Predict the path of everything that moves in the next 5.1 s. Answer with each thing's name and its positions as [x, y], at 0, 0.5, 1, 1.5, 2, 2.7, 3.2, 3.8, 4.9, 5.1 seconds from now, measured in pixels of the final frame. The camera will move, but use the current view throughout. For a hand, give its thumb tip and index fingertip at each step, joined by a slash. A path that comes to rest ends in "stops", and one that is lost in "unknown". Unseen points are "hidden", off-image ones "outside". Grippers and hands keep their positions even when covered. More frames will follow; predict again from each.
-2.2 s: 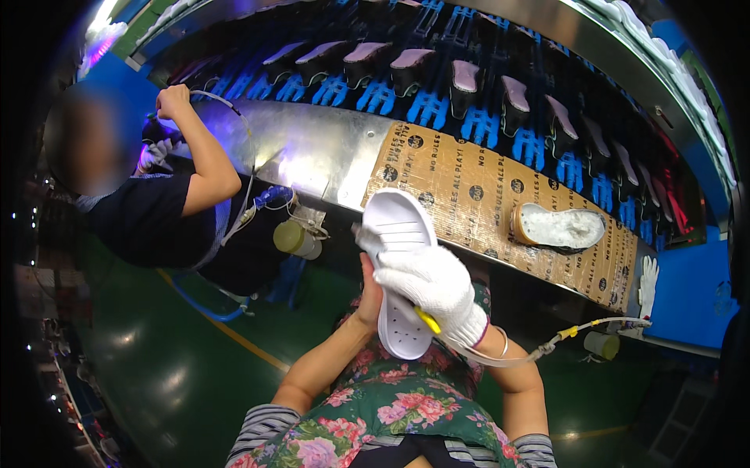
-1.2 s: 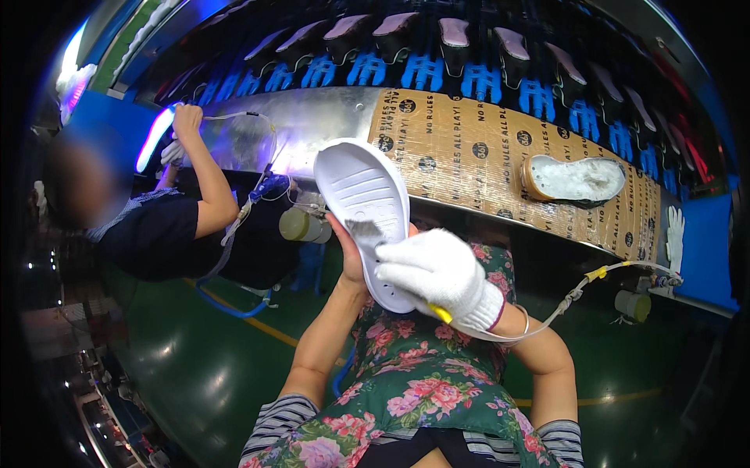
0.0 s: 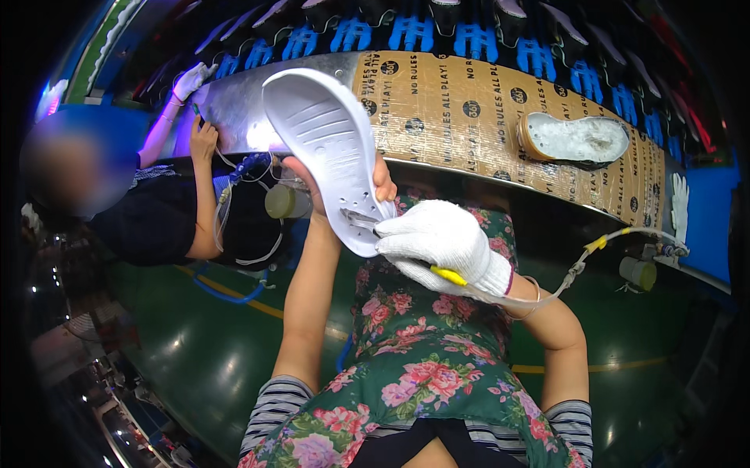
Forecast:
white shoe sole: [334, 161] [394, 166] [427, 186] [367, 107] [385, 196] [399, 201] [379, 189] [349, 159] [409, 143] [425, 144]
glue brush with yellow handle and hose: [410, 252] [407, 278] [417, 262] [471, 186] [446, 191] [413, 239] [423, 211] [408, 251] [423, 262] [416, 292]
left hand: [273, 166]/[371, 134] [338, 150]/[422, 173] [414, 157]/[436, 173] [343, 104]/[374, 85] [347, 212]/[406, 182] [363, 227]/[412, 196] [326, 213]/[381, 172] [307, 195]/[377, 148] [307, 156]/[425, 160] [319, 153]/[438, 159]
right hand: [395, 268]/[381, 260] [403, 278]/[382, 271] [409, 270]/[391, 264] [465, 191]/[460, 174] [434, 199]/[431, 178] [407, 236]/[381, 216] [402, 225]/[387, 207] [389, 259]/[372, 246] [409, 265]/[395, 253] [406, 293]/[389, 283]

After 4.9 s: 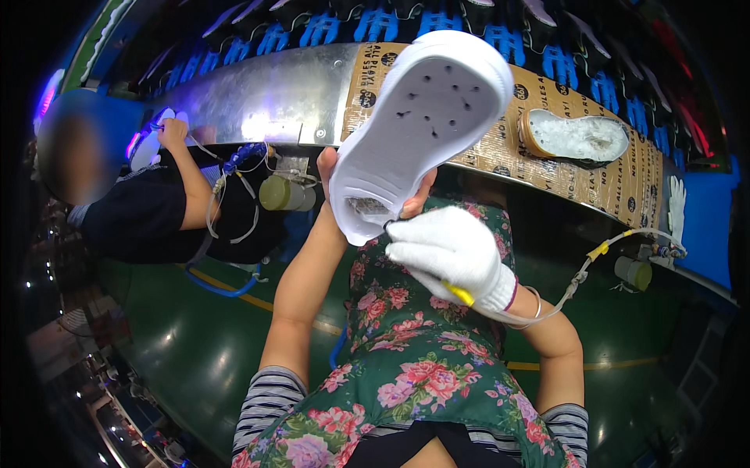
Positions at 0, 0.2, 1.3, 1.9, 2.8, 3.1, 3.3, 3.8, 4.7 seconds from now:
white shoe sole: [410, 135] [426, 136] [395, 118] [410, 159] hidden hidden hidden hidden hidden
glue brush with yellow handle and hose: [422, 257] [414, 289] [425, 243] [468, 182] [490, 191] [487, 191] [493, 190] [489, 191] [402, 208]
left hand: [303, 146]/[426, 153] [316, 143]/[438, 152] [311, 137]/[424, 132] [347, 160]/[420, 152] unknown
right hand: [407, 260]/[394, 248] [403, 289]/[386, 279] [399, 265]/[393, 253] [450, 175]/[444, 164] [484, 195]/[480, 178] [480, 195]/[477, 179] [484, 192]/[481, 179] [478, 192]/[477, 181] [389, 223]/[383, 204]

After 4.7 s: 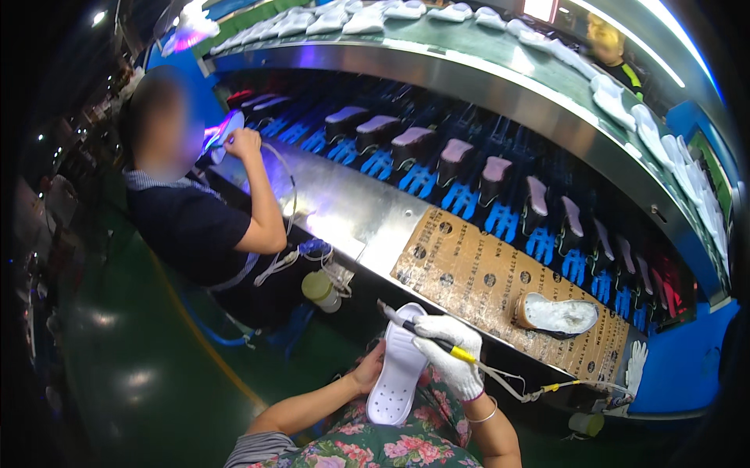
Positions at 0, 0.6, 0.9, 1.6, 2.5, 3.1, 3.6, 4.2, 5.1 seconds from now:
white shoe sole: [397, 365] [410, 334] [404, 335] [390, 313] [383, 278] [429, 284] [443, 303] [404, 310] [435, 324]
glue brush with yellow handle and hose: [429, 336] [442, 329] [429, 344] [432, 347] [416, 364] [407, 371] [419, 354] [468, 321] [454, 342]
left hand: [381, 334]/[413, 342] [371, 311]/[421, 305] [367, 311]/[413, 304] [344, 292]/[410, 290] [342, 256]/[409, 265] [390, 244]/[450, 284] [437, 265]/[450, 285] [363, 285]/[411, 285] [402, 325]/[440, 321]
right hand: [416, 343]/[417, 329] [430, 327]/[427, 310] [417, 348]/[413, 331] [414, 355]/[410, 339] [403, 369]/[399, 360] [399, 374]/[393, 365] [410, 359]/[409, 351] [469, 318]/[467, 306] [447, 341]/[447, 324]

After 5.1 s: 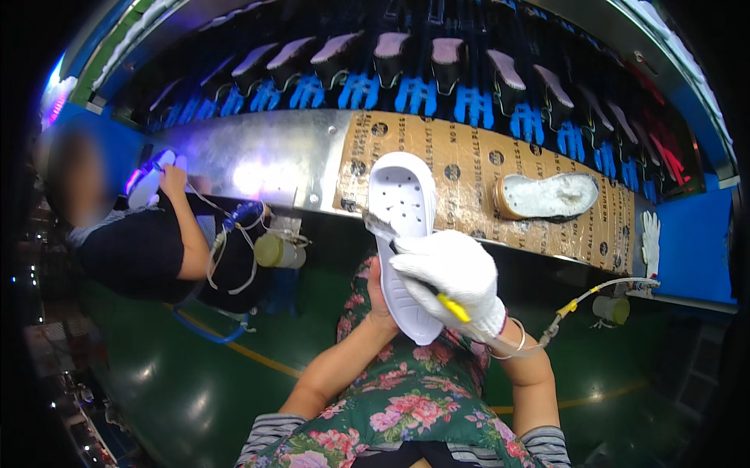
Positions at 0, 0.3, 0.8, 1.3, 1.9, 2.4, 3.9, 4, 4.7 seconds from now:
white shoe sole: [404, 246] [392, 239] [365, 211] [365, 197] [411, 185] [446, 212] [456, 81] [471, 45] outside
glue brush with yellow handle and hose: [420, 274] [408, 281] [423, 264] [404, 307] [409, 315] [409, 332] [549, 258] [543, 257] [483, 256]
left hand: [366, 260]/[412, 239] [356, 250]/[409, 226] [324, 227]/[383, 193] [317, 211]/[389, 182] [322, 192]/[425, 196] [361, 196]/[442, 204] [335, 113]/[492, 64] [342, 54]/[518, 22] outside
right hand: [413, 272]/[400, 255] [406, 281]/[394, 266] [406, 278]/[399, 264] [396, 311]/[386, 302] [400, 320]/[391, 311] [400, 334]/[389, 324] [536, 259]/[541, 246] [532, 259]/[537, 247] [474, 257]/[473, 244]

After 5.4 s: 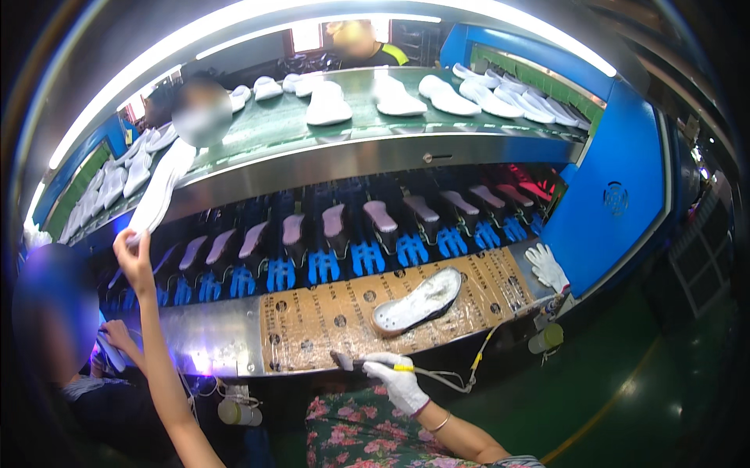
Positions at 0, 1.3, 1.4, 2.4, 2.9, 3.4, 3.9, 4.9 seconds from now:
white shoe sole: [162, 187] [323, 396] [322, 397] [282, 382] [268, 366] [284, 361] [319, 369] [318, 391]
glue brush with yellow handle and hose: [375, 364] [321, 393] [319, 397] [320, 418] [323, 421] [324, 425] [325, 423] [341, 367]
left hand: [142, 234]/[133, 230] [287, 390]/[324, 369] [286, 390]/[323, 369] [248, 386]/[303, 368] [232, 373]/[275, 342] [245, 355]/[303, 342] [292, 345]/[329, 350] [290, 405]/[329, 380]
right hand: [368, 367]/[364, 360] [317, 388]/[301, 379] [317, 397]/[301, 389] [315, 421]/[303, 415] [321, 426]/[307, 419] [324, 436]/[313, 431] [321, 427]/[314, 426] [333, 373]/[329, 361]

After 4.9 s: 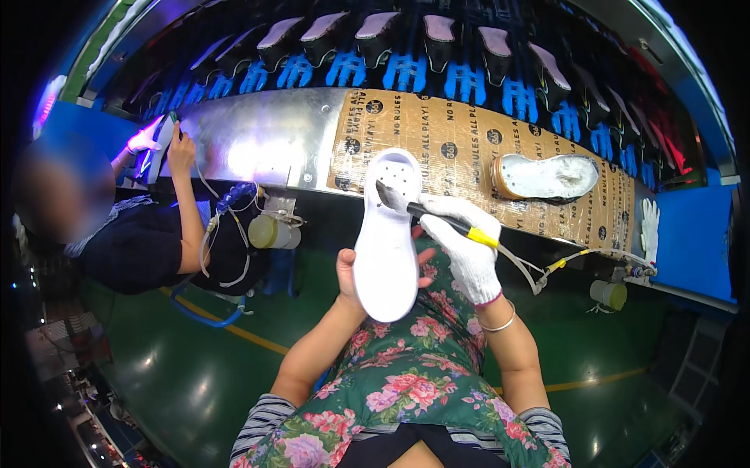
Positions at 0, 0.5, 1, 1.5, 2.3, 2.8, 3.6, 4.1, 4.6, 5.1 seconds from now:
white shoe sole: [389, 234] [412, 229] [384, 213] [366, 179] [397, 159] [435, 172] [429, 168] [423, 193] [488, 9] hidden
glue brush with yellow handle and hose: [439, 219] [423, 245] [438, 240] [399, 275] [420, 263] [409, 295] [428, 269] [494, 198] [513, 234] [454, 232]
left hand: [346, 245]/[404, 221] [377, 237]/[421, 222] [335, 219]/[395, 194] [325, 195]/[392, 168] [314, 172]/[420, 174] [351, 159]/[439, 173] [365, 149]/[439, 162] [380, 173]/[438, 182] outside unknown
right hand: [426, 223]/[426, 205] [418, 243]/[408, 223] [417, 248]/[410, 230] [393, 272]/[382, 265] [403, 271]/[398, 260] [400, 299]/[388, 290] [411, 271]/[412, 261] [477, 193]/[479, 181] [505, 237]/[508, 225] [449, 233]/[447, 222]

